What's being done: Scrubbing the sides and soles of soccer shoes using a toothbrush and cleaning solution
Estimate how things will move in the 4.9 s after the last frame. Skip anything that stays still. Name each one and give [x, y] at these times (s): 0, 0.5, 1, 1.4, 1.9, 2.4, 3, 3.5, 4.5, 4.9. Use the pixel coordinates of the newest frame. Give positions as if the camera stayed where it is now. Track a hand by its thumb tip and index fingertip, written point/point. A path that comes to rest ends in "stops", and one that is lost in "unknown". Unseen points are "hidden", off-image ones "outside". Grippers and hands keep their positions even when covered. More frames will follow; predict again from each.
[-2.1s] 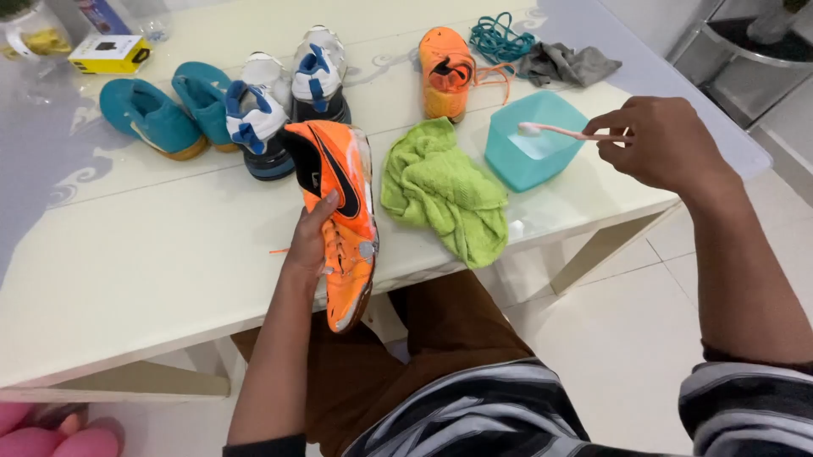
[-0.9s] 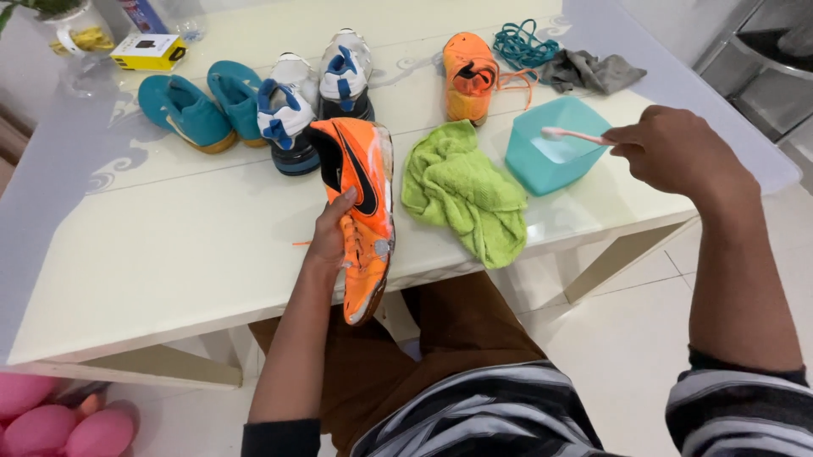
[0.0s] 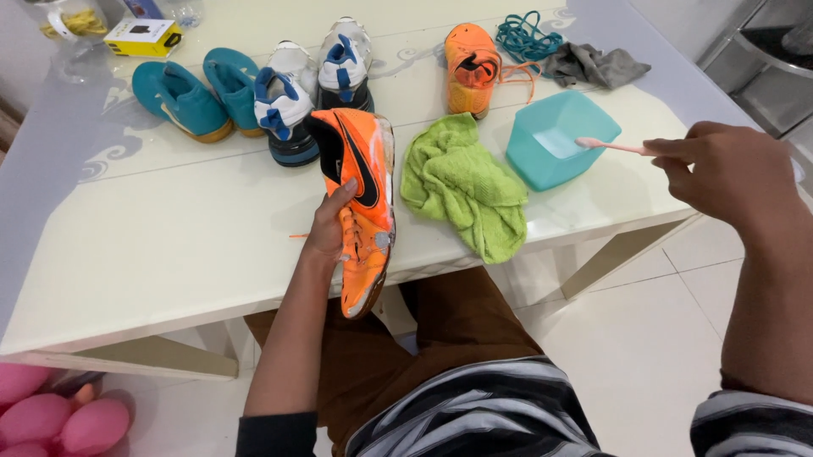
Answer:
pink toothbrush: [622, 147] [644, 136] [435, 148] [414, 157] [420, 169] [414, 168] [415, 174] [417, 177] stops
left hand: [354, 182]/[372, 164] [355, 181]/[372, 162] [361, 180]/[380, 166] [366, 179]/[374, 159] [367, 186]/[377, 166] [387, 168]/[366, 162] [379, 177]/[369, 161] [372, 180]/[367, 158] [353, 173]/[376, 172] [352, 179]/[377, 173]
right hand: [673, 160]/[650, 146] [671, 151]/[668, 132] [451, 182]/[446, 154] [434, 191]/[423, 170] [435, 197]/[423, 181] [432, 203]/[422, 182] [427, 203]/[421, 189] [431, 201]/[425, 190] stops

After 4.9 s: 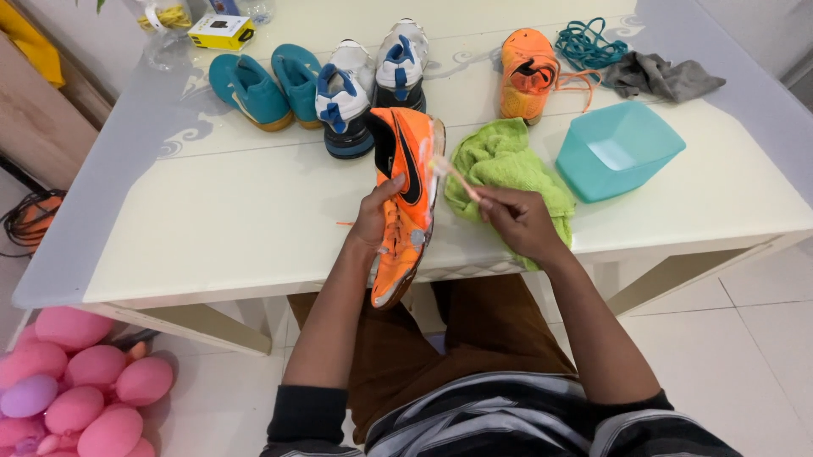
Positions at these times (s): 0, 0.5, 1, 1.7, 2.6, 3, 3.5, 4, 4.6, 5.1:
orange soccer shoe with black swoosh: [406, 203] [401, 202] [409, 202] [409, 201] [424, 200] [426, 203] [420, 204] [418, 204] [420, 207] [421, 211]
pink toothbrush: [464, 184] [458, 203] [459, 204] [466, 192] [480, 183] [479, 181] [477, 194] [469, 203] [473, 181] [480, 169]
left hand: [404, 176]/[428, 172] [398, 163]/[424, 172] [430, 172]/[430, 166] [413, 162]/[420, 178] [429, 188]/[428, 163] [435, 192]/[434, 167] [409, 189]/[406, 201] [406, 192]/[405, 199] [419, 195]/[416, 193] [421, 198]/[420, 193]
right hand: [484, 203]/[470, 189] [480, 212]/[465, 204] [480, 214]/[467, 208] [481, 206]/[473, 199] [513, 185]/[501, 188] [510, 188]/[492, 185] [488, 200]/[480, 192] [482, 208]/[474, 201] [484, 194]/[476, 187] [493, 186]/[485, 177]

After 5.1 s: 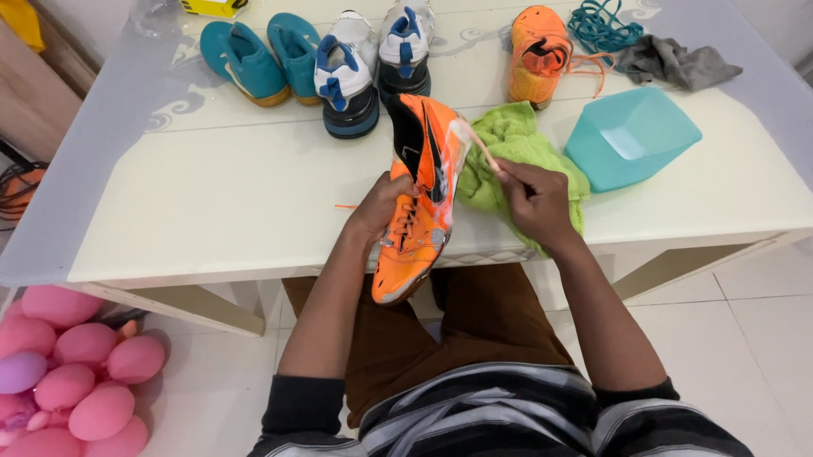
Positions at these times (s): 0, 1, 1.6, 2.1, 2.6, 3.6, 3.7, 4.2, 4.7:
pink toothbrush: [486, 154] [477, 177] [504, 138] [481, 182] [481, 178] [491, 156] [478, 171] [474, 183] [482, 178]
left hand: [422, 182]/[421, 177] [420, 179]/[437, 174] [406, 195]/[422, 179] [411, 195]/[429, 177] [407, 193]/[418, 181] [420, 193]/[427, 183] [413, 187]/[418, 178] [412, 190]/[427, 175] [410, 194]/[421, 179]
right hand: [500, 171]/[491, 162] [491, 187]/[487, 175] [517, 163]/[507, 149] [492, 191]/[489, 179] [494, 190]/[488, 181] [500, 173]/[495, 162] [493, 188]/[487, 177] stops

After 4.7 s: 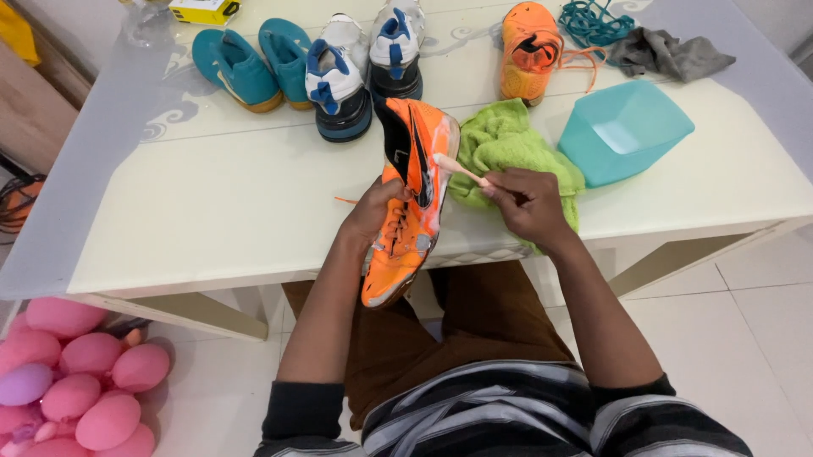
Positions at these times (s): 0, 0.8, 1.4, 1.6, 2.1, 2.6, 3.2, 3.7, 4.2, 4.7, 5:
pink toothbrush: [473, 175] [476, 171] [481, 156] [468, 176] [481, 151] [465, 179] [476, 159] [462, 161] [600, 88] [637, 128] [631, 139]
left hand: [404, 193]/[414, 179] [405, 194]/[413, 178] [415, 192]/[423, 183] [424, 185]/[427, 166] [408, 185]/[411, 169] [400, 181]/[401, 169] [414, 185]/[412, 180] [410, 181]/[414, 166] [407, 184]/[418, 169] [404, 183]/[396, 184] [404, 183]/[386, 189]
right hand: [481, 185]/[477, 180] [484, 184]/[477, 180] [488, 172]/[486, 173] [481, 187]/[474, 188] [495, 172]/[481, 165] [483, 189]/[473, 191] [483, 171]/[485, 184] [479, 177]/[472, 167] [660, 130]/[630, 97] [682, 131]/[665, 133] [662, 122]/[651, 131]

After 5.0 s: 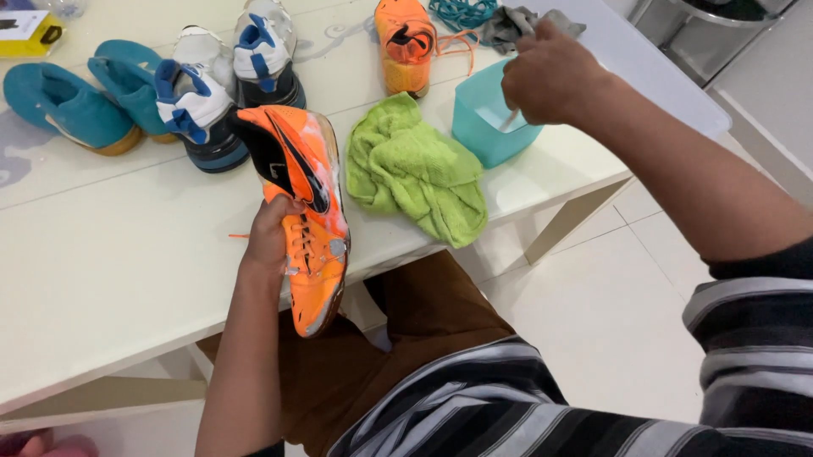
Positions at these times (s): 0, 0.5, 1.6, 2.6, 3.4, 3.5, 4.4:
pink toothbrush: [512, 118] [522, 115] [531, 74] [370, 195] [362, 216] [362, 222] [348, 162]
left hand: [298, 207]/[279, 218] [300, 204]/[283, 216] [296, 207]/[302, 199] [285, 201]/[285, 205] [297, 193]/[286, 207] stops
right hand: [534, 98]/[527, 107] [543, 93]/[531, 102] [583, 80]/[556, 70] [393, 218]/[379, 208] [383, 243]/[377, 241] [382, 252]/[374, 245] [377, 192]/[359, 176]

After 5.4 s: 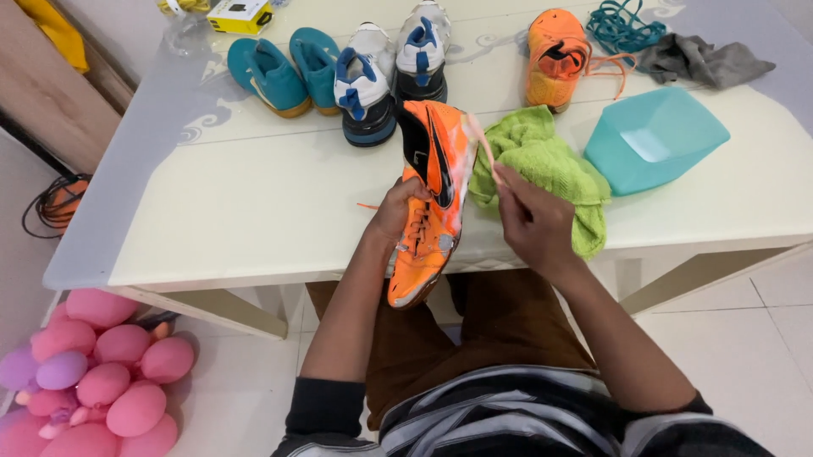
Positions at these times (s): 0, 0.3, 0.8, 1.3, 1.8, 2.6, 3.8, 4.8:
pink toothbrush: [488, 152] [478, 179] [502, 155] [495, 163] [500, 155] [484, 196] [496, 163] [487, 180]
left hand: [428, 195]/[435, 178] [438, 193]/[453, 170] [421, 195]/[434, 183] [440, 198]/[449, 173] [429, 187]/[437, 190] [438, 168]/[459, 161] [451, 167]/[414, 175] [466, 154]/[420, 165]
right hand: [501, 187]/[494, 169] [497, 216]/[500, 208] [514, 179]/[506, 162] [513, 182]/[499, 173] [519, 178]/[506, 164] [502, 204]/[493, 190] [507, 184]/[503, 179] [505, 195]/[496, 190]

